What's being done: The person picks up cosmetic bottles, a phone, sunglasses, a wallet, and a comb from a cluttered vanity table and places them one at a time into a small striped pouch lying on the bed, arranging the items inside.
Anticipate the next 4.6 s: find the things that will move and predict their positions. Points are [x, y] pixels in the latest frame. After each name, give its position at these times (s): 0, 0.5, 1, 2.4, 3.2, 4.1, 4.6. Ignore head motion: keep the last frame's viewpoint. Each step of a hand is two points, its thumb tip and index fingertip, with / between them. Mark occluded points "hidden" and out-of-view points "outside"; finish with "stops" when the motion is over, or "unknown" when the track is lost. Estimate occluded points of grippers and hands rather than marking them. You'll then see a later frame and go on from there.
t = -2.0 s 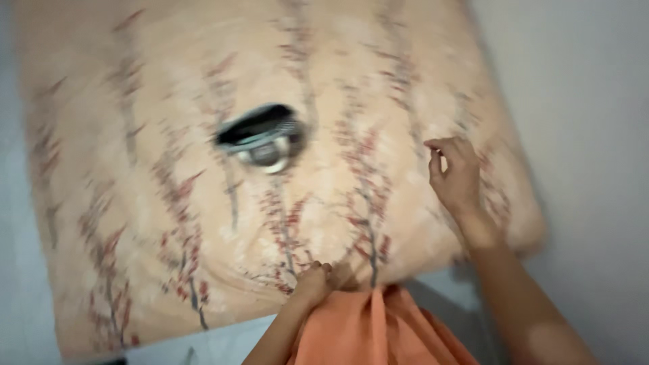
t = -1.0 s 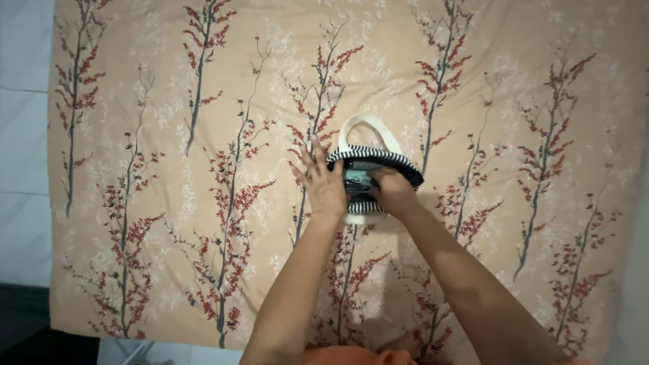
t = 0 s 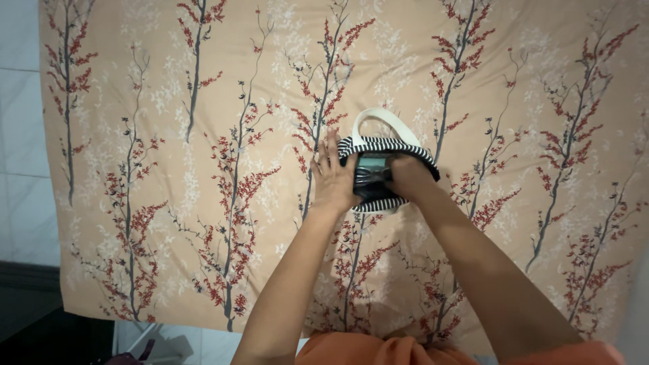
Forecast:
sunglasses in clear plastic wrap: [373, 176] [390, 173] [413, 210] outside outside outside outside
left hand: [360, 202]/[355, 151] [361, 183]/[355, 154] [369, 197]/[371, 187] outside outside outside outside
right hand: [382, 180]/[386, 166] [410, 179]/[405, 170] [445, 217]/[439, 204] outside outside outside outside

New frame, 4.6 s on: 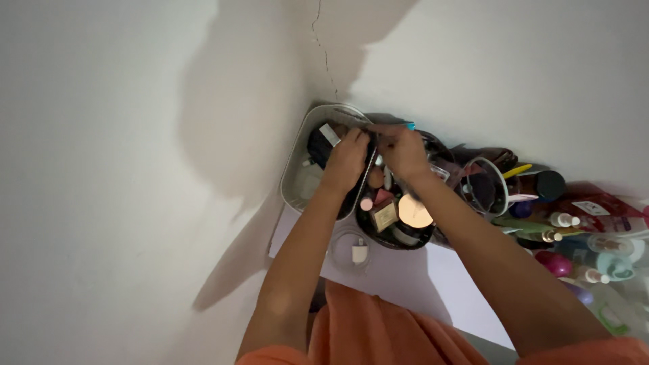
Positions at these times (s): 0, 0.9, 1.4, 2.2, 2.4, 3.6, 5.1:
sunglasses in clear plastic wrap: [424, 162] hidden hidden [359, 151] [355, 157] [348, 180] hidden
dark brown glasses case: [356, 177] [347, 171] [351, 167] [346, 162] stops
left hand: [364, 147]/[368, 140] [335, 220]/[339, 217] [340, 193]/[346, 184] [338, 190]/[340, 178] [347, 196]/[339, 177] [356, 198]/[341, 166] [329, 199]/[328, 172]
right hand: [381, 142]/[372, 126] [375, 139]/[364, 137] [376, 141]/[366, 138] [375, 124]/[367, 110] [370, 126]/[361, 105] [351, 161]/[353, 149] [341, 209]/[340, 196]

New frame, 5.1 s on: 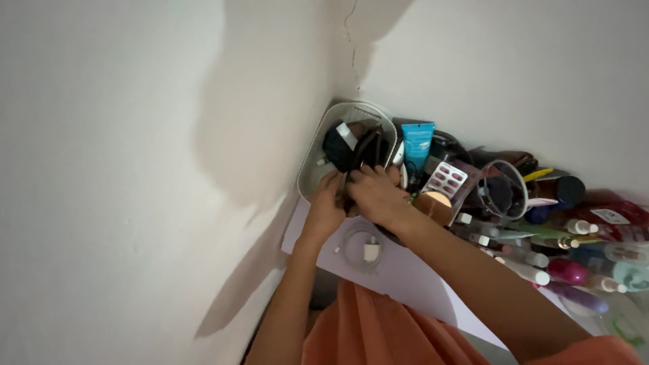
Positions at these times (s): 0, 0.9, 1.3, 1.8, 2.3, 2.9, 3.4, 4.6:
dark brown glasses case: [365, 162] [366, 169] [367, 168] [366, 199] stops
left hand: [342, 200]/[343, 172] [351, 205]/[353, 196] [352, 207]/[359, 196] [334, 303]/[330, 283] outside outside outside outside
right hand: [354, 209]/[354, 197] [392, 138]/[392, 129] [394, 143]/[396, 133] [358, 167]/[358, 163] [309, 321]/[305, 317] outside outside outside

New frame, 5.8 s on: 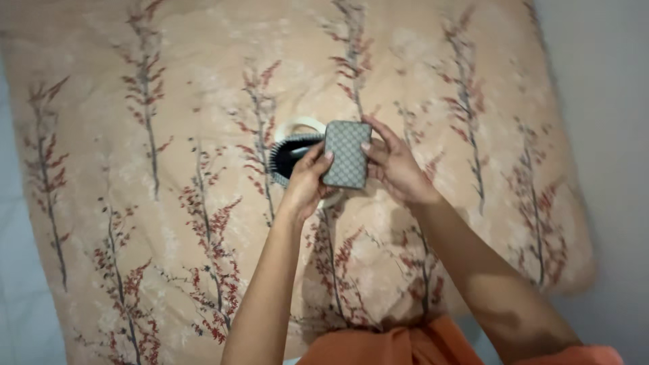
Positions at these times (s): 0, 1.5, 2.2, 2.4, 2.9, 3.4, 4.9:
black-and-white striped pouch: [298, 162] hidden hidden hidden hidden hidden [337, 174]
gray patterned wallet: [346, 154] outside outside outside outside hidden hidden
left hand: [329, 154]/[335, 142] outside outside outside outside outside [344, 203]/[332, 181]
right hand: [368, 147]/[364, 121] outside outside outside outside outside [373, 172]/[365, 166]

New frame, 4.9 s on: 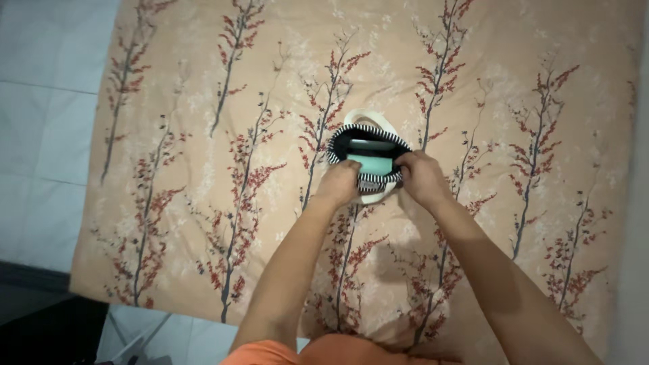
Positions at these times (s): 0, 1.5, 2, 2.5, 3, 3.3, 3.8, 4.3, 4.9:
black-and-white striped pouch: [368, 158] [363, 173] [361, 166] [356, 171] [356, 171] [356, 171] hidden hidden hidden
black quilted wallet: hidden [347, 190] [347, 173] [374, 144] [496, 174] outside outside outside outside
left hand: [364, 190]/[360, 165] [347, 216]/[348, 218] [345, 204]/[349, 197] [357, 150]/[357, 140] [470, 170]/[468, 156] outside outside outside outside
right hand: [405, 169]/[398, 161] [354, 195]/[343, 172] [356, 180]/[357, 159] [387, 137]/[395, 120] [516, 187]/[542, 157] outside outside outside outside

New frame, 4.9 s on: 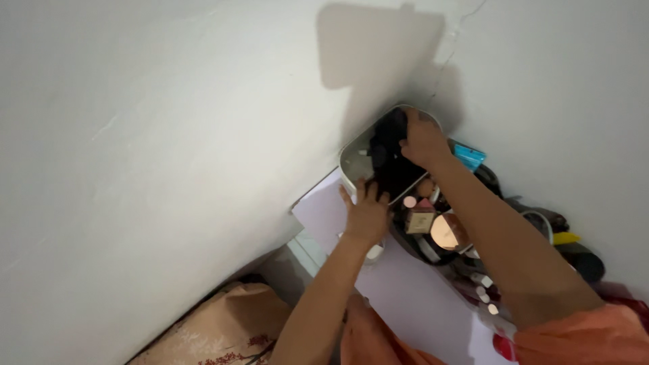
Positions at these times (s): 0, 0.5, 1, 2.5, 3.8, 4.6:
left hand: [389, 215]/[385, 194] [378, 219]/[387, 194] [351, 224]/[357, 197] outside outside outside
right hand: [402, 144]/[408, 110] [396, 138]/[413, 98] [390, 134]/[388, 112] outside outside outside

